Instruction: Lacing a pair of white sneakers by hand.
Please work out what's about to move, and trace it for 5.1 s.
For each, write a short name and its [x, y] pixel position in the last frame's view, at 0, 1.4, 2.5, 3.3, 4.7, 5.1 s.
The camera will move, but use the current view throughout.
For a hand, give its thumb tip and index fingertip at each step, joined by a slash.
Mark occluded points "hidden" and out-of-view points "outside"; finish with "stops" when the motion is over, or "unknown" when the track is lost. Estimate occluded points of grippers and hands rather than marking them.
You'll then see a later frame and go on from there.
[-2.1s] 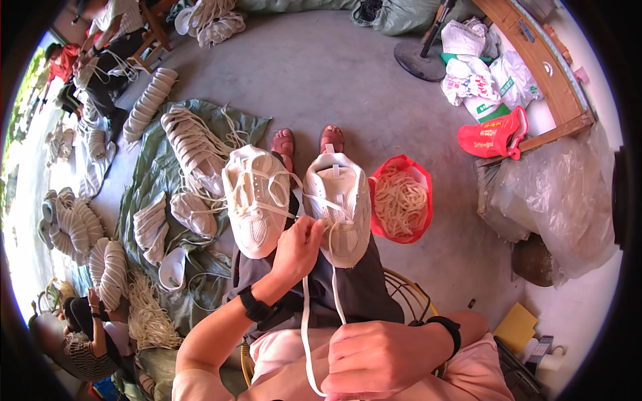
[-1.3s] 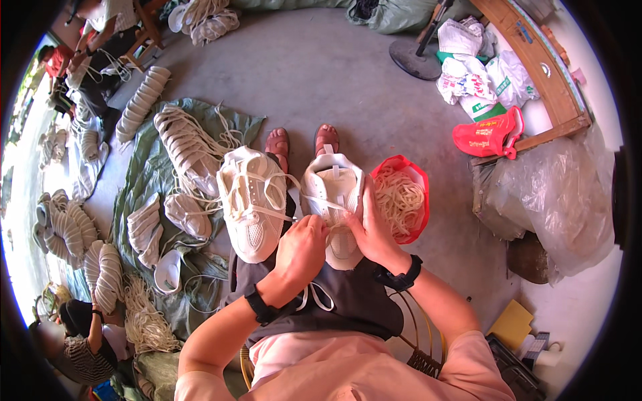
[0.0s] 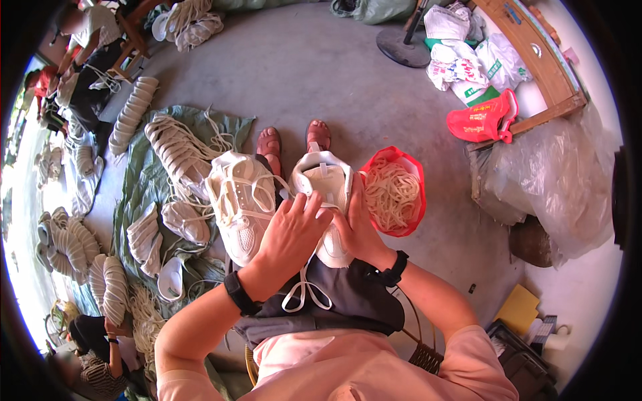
white sneaker: [325, 205] [338, 218] [344, 227] [337, 231] [351, 275] [359, 281]
white shoelace: [304, 284] [316, 296] [325, 307] [319, 307] [330, 336] [335, 339]
left hand: [313, 225]/[330, 206] [331, 244]/[345, 222] [342, 257]/[342, 238] [331, 243]/[322, 239] [343, 281]/[339, 266] [345, 292]/[348, 270]
right hand: [336, 210]/[361, 173] [344, 222]/[372, 183] [345, 234]/[377, 188] [334, 237]/[369, 192] [347, 291]/[381, 242] [356, 301]/[392, 254]

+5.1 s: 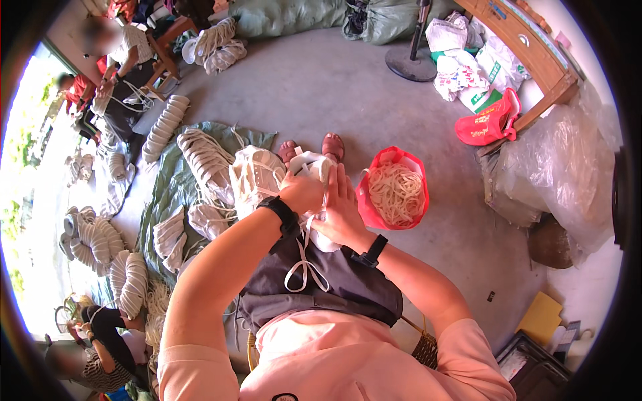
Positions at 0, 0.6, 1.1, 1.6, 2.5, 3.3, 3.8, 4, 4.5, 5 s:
white sneaker: [320, 198] [319, 206] [305, 195] [290, 176] [280, 163] [276, 154] stops
white shoelace: [304, 262] [303, 270] [291, 254] [278, 231] [281, 184] [281, 172] [280, 160] [277, 158] [267, 155] [274, 158]
left hand: [310, 209]/[316, 196] [320, 216]/[311, 202] [300, 189]/[294, 186] [295, 175]/[295, 174] [282, 185]/[280, 192] [279, 171]/[278, 183] [275, 168]/[274, 178] [275, 169]/[274, 179] unknown
right hand: [319, 217]/[338, 167] [314, 228]/[337, 172] [301, 216]/[324, 161] [294, 189]/[302, 171] [292, 171]/[283, 156] [290, 164]/[289, 158] [297, 147]/[296, 143] [288, 143]/[288, 140] [279, 149]/[271, 144] [287, 139]/[281, 135]

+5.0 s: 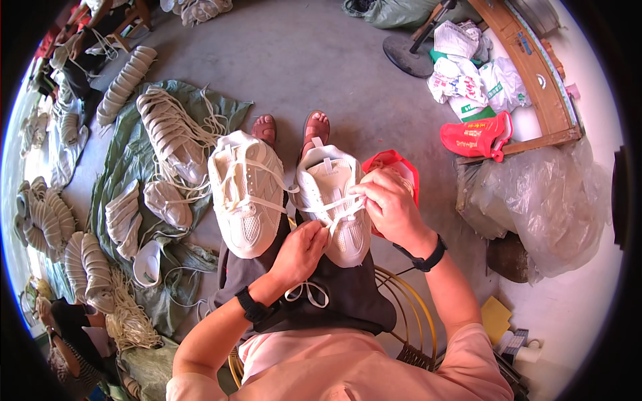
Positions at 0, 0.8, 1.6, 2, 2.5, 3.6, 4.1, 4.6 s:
white shoelace: [337, 216] [340, 215] [338, 216] [338, 213] [364, 195] [335, 222] [338, 227] [336, 233]
left hand: [329, 230]/[323, 241] [331, 231]/[324, 241] [331, 228]/[324, 241] [327, 226]/[320, 240] [317, 229]/[312, 239] [314, 242]/[313, 244] [312, 244]/[314, 235] [314, 247]/[316, 230]
right hand: [367, 193]/[361, 188] [368, 196]/[368, 189] [353, 215]/[355, 209] [368, 194]/[371, 190] [451, 135]/[446, 136] [361, 220]/[362, 207] [362, 217]/[366, 211] [359, 221]/[370, 216]

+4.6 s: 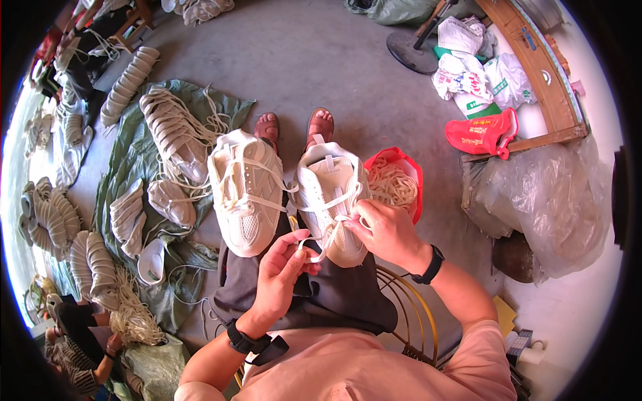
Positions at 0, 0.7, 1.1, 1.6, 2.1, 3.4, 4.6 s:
white shoelace: [328, 234] [329, 236] [327, 235] [326, 235] [324, 234] [342, 209] [381, 173]
left hand: [304, 249]/[307, 231] [319, 268]/[323, 253] [313, 263]/[310, 257] [316, 264]/[311, 263] [306, 259]/[299, 237] [328, 224]/[322, 233] [332, 224]/[315, 234]
right hand: [352, 221]/[363, 216] [355, 220]/[368, 216] [358, 217]/[368, 214] [358, 218]/[369, 213] [356, 217]/[366, 212] [365, 190]/[371, 199] [453, 120]/[443, 131]

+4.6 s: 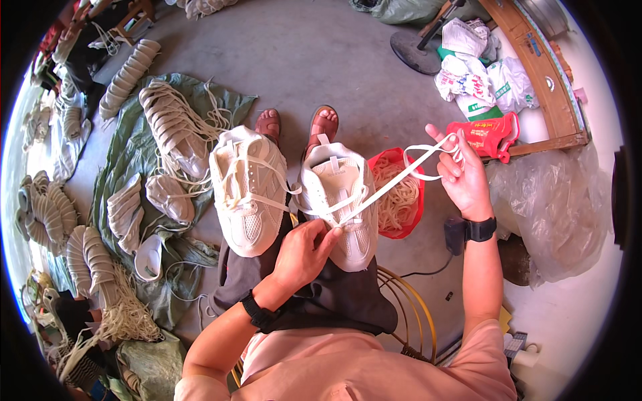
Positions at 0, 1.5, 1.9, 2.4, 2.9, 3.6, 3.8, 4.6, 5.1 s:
white sneaker: [339, 206] [349, 209] [363, 208] [377, 205] [378, 200] [375, 191] [377, 190] [377, 194] [373, 203]
white shoelace: [395, 180] [409, 195] [397, 245] [369, 224] [365, 222] [357, 206] [356, 200] [339, 205] [276, 223]
left hand: [343, 231]/[325, 240] [360, 241]/[332, 246] [359, 222]/[357, 199] [346, 234]/[345, 229] [337, 234]/[332, 236] [323, 203]/[317, 211] [324, 194]/[317, 201] [249, 202]/[261, 183] [105, 223]/[105, 215]
right hand: [468, 130]/[459, 140] [480, 144]/[474, 156] [448, 255]/[447, 270] [404, 240]/[408, 223] [391, 211]/[405, 188] [393, 206]/[403, 180] [392, 206]/[404, 178] [395, 208]/[405, 183] [396, 215]/[407, 185]

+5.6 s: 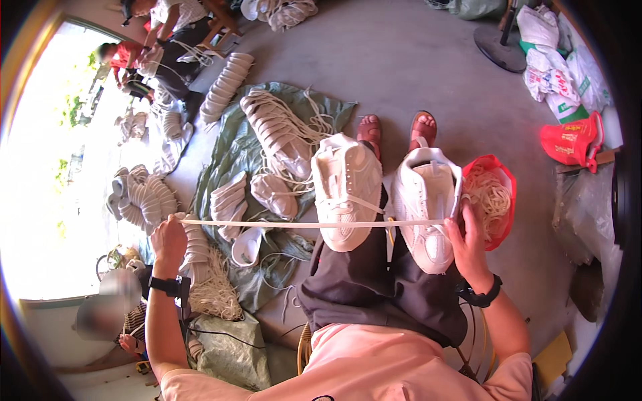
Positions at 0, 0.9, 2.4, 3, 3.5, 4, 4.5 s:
white shoelace: [316, 225] [282, 246] [348, 222] [352, 224] [328, 228] [427, 295] [421, 290]
left hand: [180, 220]/[177, 222] [147, 243]/[147, 242] [141, 211]/[139, 207] [129, 203]/[128, 200] [124, 208]/[127, 207] [311, 202]/[319, 204] [431, 222]/[428, 222]
right hand: [453, 220]/[464, 197] [449, 230]/[462, 205] [486, 276]/[488, 264] [506, 231]/[505, 226] [456, 227]/[458, 216] [423, 362]/[436, 344] [425, 362]/[434, 346]

